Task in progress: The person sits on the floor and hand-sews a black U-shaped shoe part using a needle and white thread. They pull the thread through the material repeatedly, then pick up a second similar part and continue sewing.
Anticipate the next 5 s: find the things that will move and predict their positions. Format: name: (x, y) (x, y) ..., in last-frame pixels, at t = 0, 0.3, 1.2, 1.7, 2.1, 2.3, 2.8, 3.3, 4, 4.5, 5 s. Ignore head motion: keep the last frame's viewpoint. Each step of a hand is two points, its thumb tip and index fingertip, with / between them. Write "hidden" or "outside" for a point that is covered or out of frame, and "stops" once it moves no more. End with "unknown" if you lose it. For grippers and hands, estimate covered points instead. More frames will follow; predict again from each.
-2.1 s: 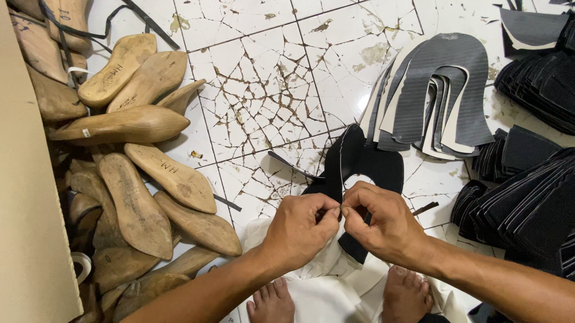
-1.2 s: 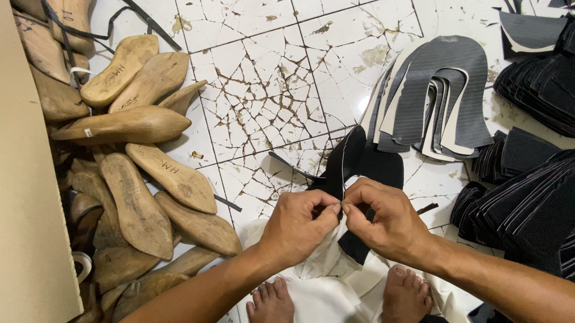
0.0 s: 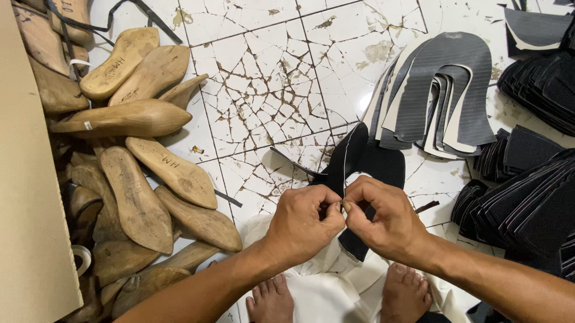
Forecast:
black U-shaped shoe upper piece: (342, 168) (342, 167) (343, 178) (336, 216) (329, 217) (328, 218) (324, 214) (323, 213) (321, 166) stops
left hand: (335, 205)/(334, 208) (339, 207)/(340, 210) (326, 179)/(318, 156) (337, 190)/(343, 182) (332, 212)/(334, 203) (329, 211)/(328, 201) (327, 209)/(327, 200) (332, 209)/(335, 194) (324, 210)/(337, 205) (328, 219)/(325, 215) (331, 218)/(326, 216)
right hand: (348, 209)/(351, 209) (350, 209)/(352, 212) (356, 181)/(356, 173) (354, 205)/(341, 204) (348, 211)/(337, 217) (350, 211)/(338, 215) (349, 206)/(336, 210) (349, 209)/(344, 211) (348, 214)/(340, 216) (347, 216)/(339, 222) (347, 215)/(339, 223)

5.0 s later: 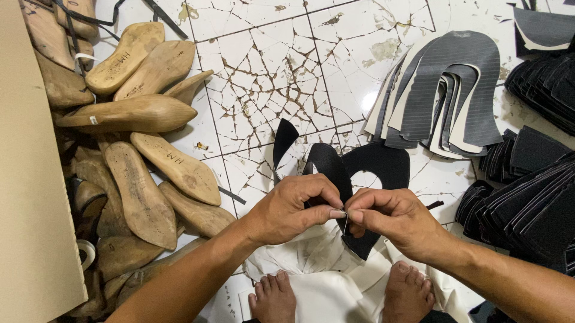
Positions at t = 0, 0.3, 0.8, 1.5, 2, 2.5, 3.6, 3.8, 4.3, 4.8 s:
left hand: (340, 217)/(335, 214) (340, 216)/(337, 212) (341, 216)/(337, 212) (338, 214)/(335, 210) (336, 202)/(324, 197) (336, 218)/(337, 216) (335, 216)/(332, 216) (338, 213)/(339, 209) (333, 214)/(333, 210) (334, 212)/(331, 213)

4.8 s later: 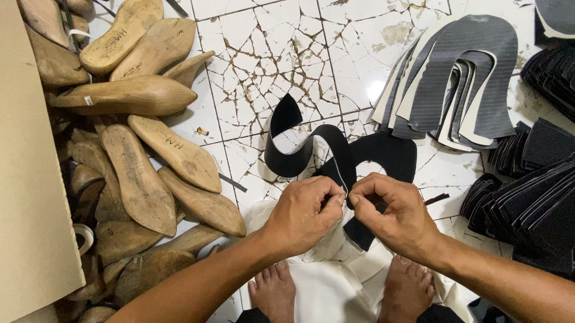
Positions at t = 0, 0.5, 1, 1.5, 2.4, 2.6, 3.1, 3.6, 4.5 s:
black U-shaped shoe upper piece: (338, 148) (332, 152) (332, 153) (343, 152) (339, 153) (333, 153) (333, 154) (331, 158) (329, 158)
left hand: (341, 202)/(337, 204) (342, 205)/(339, 203) (342, 206)/(341, 207) (340, 207)/(339, 208) (341, 209)/(340, 214) (340, 204)/(340, 205) (343, 206)/(342, 207) (343, 212)/(343, 213) (343, 213)/(345, 214)
right hand: (357, 202)/(354, 202) (354, 206)/(352, 203) (358, 208)/(355, 211) (355, 208)/(353, 210) (354, 208)/(353, 208) (354, 208)/(350, 205) (355, 206)/(352, 203) (356, 216)/(354, 210) (355, 215)/(352, 211)

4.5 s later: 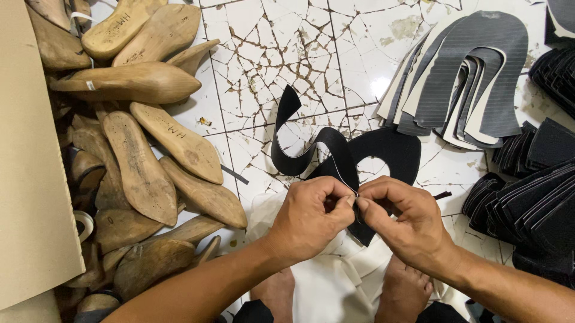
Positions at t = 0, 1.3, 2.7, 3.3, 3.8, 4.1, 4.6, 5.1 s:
black U-shaped shoe upper piece: (338, 150) (337, 154) (336, 168) (333, 167) (330, 169) (329, 173) (330, 172) (336, 175)
left hand: (351, 205)/(352, 206) (345, 214)/(341, 213) (335, 195)/(339, 199) (336, 200)/(340, 206) (337, 204)/(341, 210) (341, 212)/(344, 219) (344, 210)/(345, 221) (343, 210)/(339, 221)
right hand: (362, 208)/(359, 204) (365, 214)/(360, 216) (376, 198)/(361, 184) (371, 202)/(356, 185) (359, 218)/(353, 201) (358, 214)/(354, 207) (355, 221)/(354, 207) (364, 220)/(359, 211)

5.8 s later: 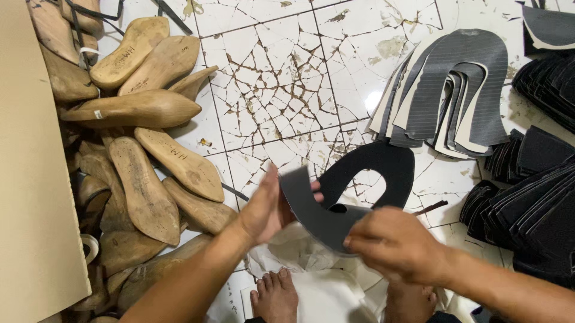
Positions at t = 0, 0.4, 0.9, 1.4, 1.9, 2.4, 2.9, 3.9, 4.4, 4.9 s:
black U-shaped shoe upper piece: (325, 224) (317, 250) (321, 250) (354, 236) (372, 242) (366, 249) (364, 255) (356, 259) (353, 257) (351, 255)
left hand: (272, 167)/(307, 174) (292, 175)/(303, 172) (298, 203)/(300, 172) (327, 200)/(321, 164) (342, 200)/(349, 184) (341, 212)/(343, 205) (337, 217)/(340, 214) (337, 222)/(336, 218) (337, 221)/(334, 215) (329, 223)/(332, 217)
right hand: (363, 251)/(351, 238) (352, 283)/(337, 270) (347, 274)/(337, 249) (353, 202)/(352, 200) (358, 209)/(355, 206) (359, 214)/(348, 217) (358, 218)/(346, 222) (356, 224)/(343, 226) (355, 222)/(344, 225) (352, 225)/(347, 229)

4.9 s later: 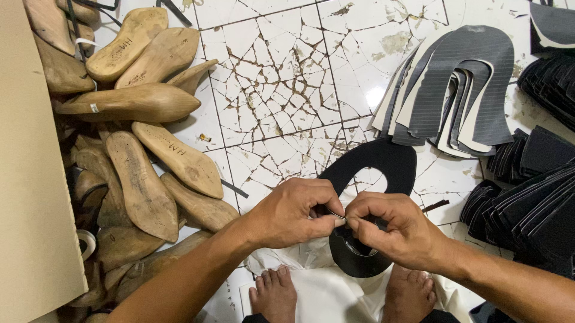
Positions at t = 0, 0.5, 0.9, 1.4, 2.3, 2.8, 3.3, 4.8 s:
black U-shaped shoe upper piece: (354, 257) (351, 257) (350, 259) (347, 262) (347, 254) (346, 239) (350, 232) (350, 235)
left hand: (332, 224)/(335, 218) (332, 225)/(336, 219) (337, 227)/(339, 221) (336, 228)/(336, 221) (336, 221)/(342, 214) (338, 196)/(328, 182) (345, 208)/(345, 203) (344, 213)/(344, 211)
right hand: (356, 226)/(350, 230) (354, 227)/(350, 231) (357, 228)/(356, 231) (357, 229)/(350, 236) (364, 222)/(357, 229) (366, 206)/(360, 207) (357, 207)/(356, 204) (356, 214)/(357, 209)

